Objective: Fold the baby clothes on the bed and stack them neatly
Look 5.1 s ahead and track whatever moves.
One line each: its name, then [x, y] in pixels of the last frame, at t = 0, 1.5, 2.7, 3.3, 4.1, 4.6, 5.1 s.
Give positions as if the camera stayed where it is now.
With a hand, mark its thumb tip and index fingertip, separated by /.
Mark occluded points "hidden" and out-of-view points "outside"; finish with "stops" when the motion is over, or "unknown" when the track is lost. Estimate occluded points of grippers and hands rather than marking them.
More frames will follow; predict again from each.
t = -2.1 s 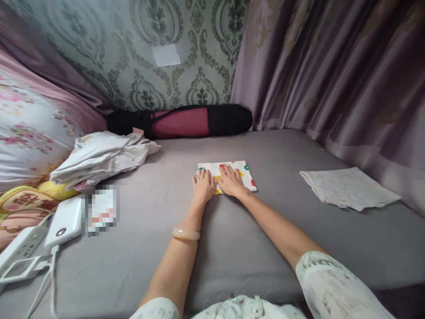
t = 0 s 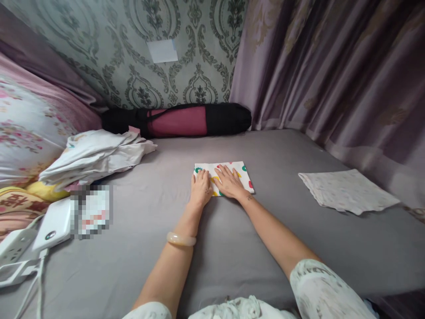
folded baby garment with colorful letters: [224, 178] [224, 178] [224, 178] [223, 179] [224, 177] [225, 158] [224, 180]
left hand: [209, 180]/[210, 172] [221, 172]/[220, 165] [218, 178]/[212, 170] [208, 165]/[209, 164] [208, 161]/[208, 159] [206, 156]/[210, 155] [211, 196]/[212, 196]
right hand: [215, 178]/[215, 169] [225, 173]/[223, 166] [225, 179]/[226, 169] [229, 163]/[227, 165] [238, 161]/[235, 161] [245, 156]/[236, 158] [245, 195]/[234, 194]

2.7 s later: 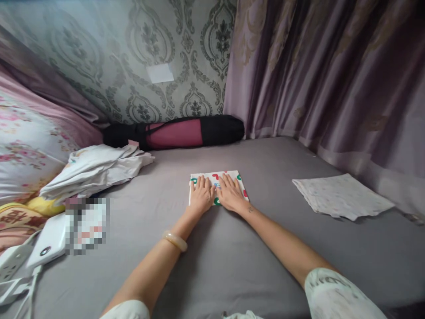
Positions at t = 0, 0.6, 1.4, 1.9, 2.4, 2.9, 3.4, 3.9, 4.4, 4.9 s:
folded baby garment with colorful letters: [218, 187] [218, 188] [218, 186] [217, 167] [218, 189] stops
left hand: [212, 186]/[207, 178] [203, 174]/[204, 173] [202, 171]/[202, 168] [198, 166]/[203, 165] [204, 205]/[206, 205] [213, 184]/[211, 176] [213, 183]/[211, 176] [214, 182]/[214, 175] [212, 184]/[206, 176] [205, 182]/[199, 176]
right hand: [219, 187]/[221, 177] [223, 171]/[223, 173] [231, 169]/[229, 170] [236, 164]/[228, 166] [238, 203]/[228, 202] [216, 185]/[213, 175] [217, 183]/[214, 175] [217, 182]/[215, 174] [220, 181]/[222, 173] [228, 179]/[233, 172]

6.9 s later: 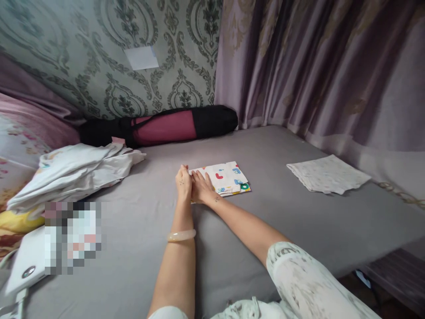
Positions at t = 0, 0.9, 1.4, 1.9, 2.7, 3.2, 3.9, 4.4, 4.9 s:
folded baby garment with colorful letters: [219, 180] [219, 180] [219, 181] [218, 181] [219, 181] [283, 172] [324, 170] [321, 172] [316, 175]
left hand: [182, 166]/[189, 166] [215, 178]/[208, 171] [201, 176]/[198, 172] [195, 183]/[189, 184] unknown
right hand: [189, 188]/[188, 175] [220, 174]/[221, 166] [234, 165]/[231, 164] [238, 174]/[240, 173] [242, 177]/[243, 177] [311, 170]/[308, 170] [357, 158]/[353, 157] [359, 161]/[355, 160] [358, 168]/[354, 169]

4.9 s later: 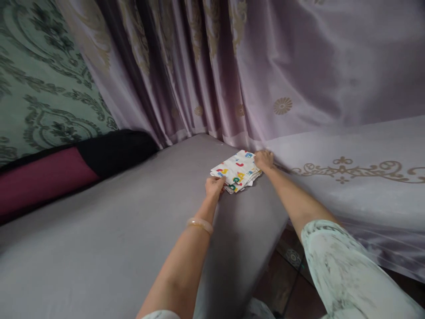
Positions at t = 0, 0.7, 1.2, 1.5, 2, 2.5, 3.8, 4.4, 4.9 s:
folded baby garment with colorful letters: [237, 170] [237, 169] [238, 168] [212, 190] stops
left hand: [224, 177]/[225, 182] [227, 179]/[226, 182] [227, 180]/[224, 180] [211, 187]/[209, 184] [169, 206]/[168, 203] [139, 229]/[138, 228] [128, 236]/[128, 232] outside unknown
right hand: [256, 156]/[255, 157] [250, 157]/[249, 154] [234, 160]/[239, 156] [228, 162]/[231, 156] [218, 173]/[216, 165] [217, 172]/[216, 168] unknown

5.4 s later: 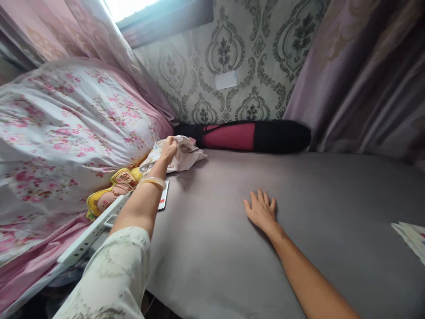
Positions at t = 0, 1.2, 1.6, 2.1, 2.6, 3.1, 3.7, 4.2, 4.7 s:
white long-sleeved baby shirt: [179, 154] [244, 184] [274, 196] [269, 205] [270, 200] [270, 200] [264, 187] [260, 163] [266, 156]
left hand: [176, 140]/[178, 140] [252, 179]/[256, 172] [277, 185]/[273, 185] [286, 191]/[277, 198] [251, 184]/[249, 187] [250, 186]/[247, 188] [240, 166]/[239, 170] [238, 132]/[237, 136] [238, 123]/[237, 126]
right hand: [247, 201]/[251, 193] [283, 182]/[280, 180] [302, 186]/[303, 193] [284, 194]/[280, 192] [296, 189]/[295, 194] [299, 197]/[297, 200] [298, 192]/[306, 200] [331, 144]/[332, 147] [340, 116]/[333, 122]

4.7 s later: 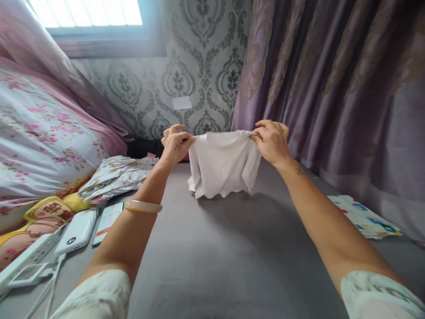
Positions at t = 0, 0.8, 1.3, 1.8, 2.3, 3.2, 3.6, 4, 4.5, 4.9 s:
white long-sleeved baby shirt: [222, 165] [224, 163] [225, 165] [224, 205] [221, 230] [217, 214] [218, 216] [218, 215] [216, 211] [215, 211]
left hand: [192, 138]/[192, 141] [193, 135]/[194, 138] [191, 136]/[193, 139] [186, 146]/[185, 150] [198, 185]/[198, 186] [196, 178]/[196, 179] [203, 178]/[202, 179] [203, 177]/[201, 175] [233, 186]/[237, 184] [237, 186]/[239, 183]
right hand: [250, 134]/[250, 137] [250, 134]/[251, 138] [251, 135]/[254, 140] [259, 148]/[260, 152] [237, 185]/[237, 186] [231, 177]/[231, 178] [226, 176]/[226, 176] [229, 175]/[229, 171] [271, 197]/[271, 202] [264, 199]/[268, 203]

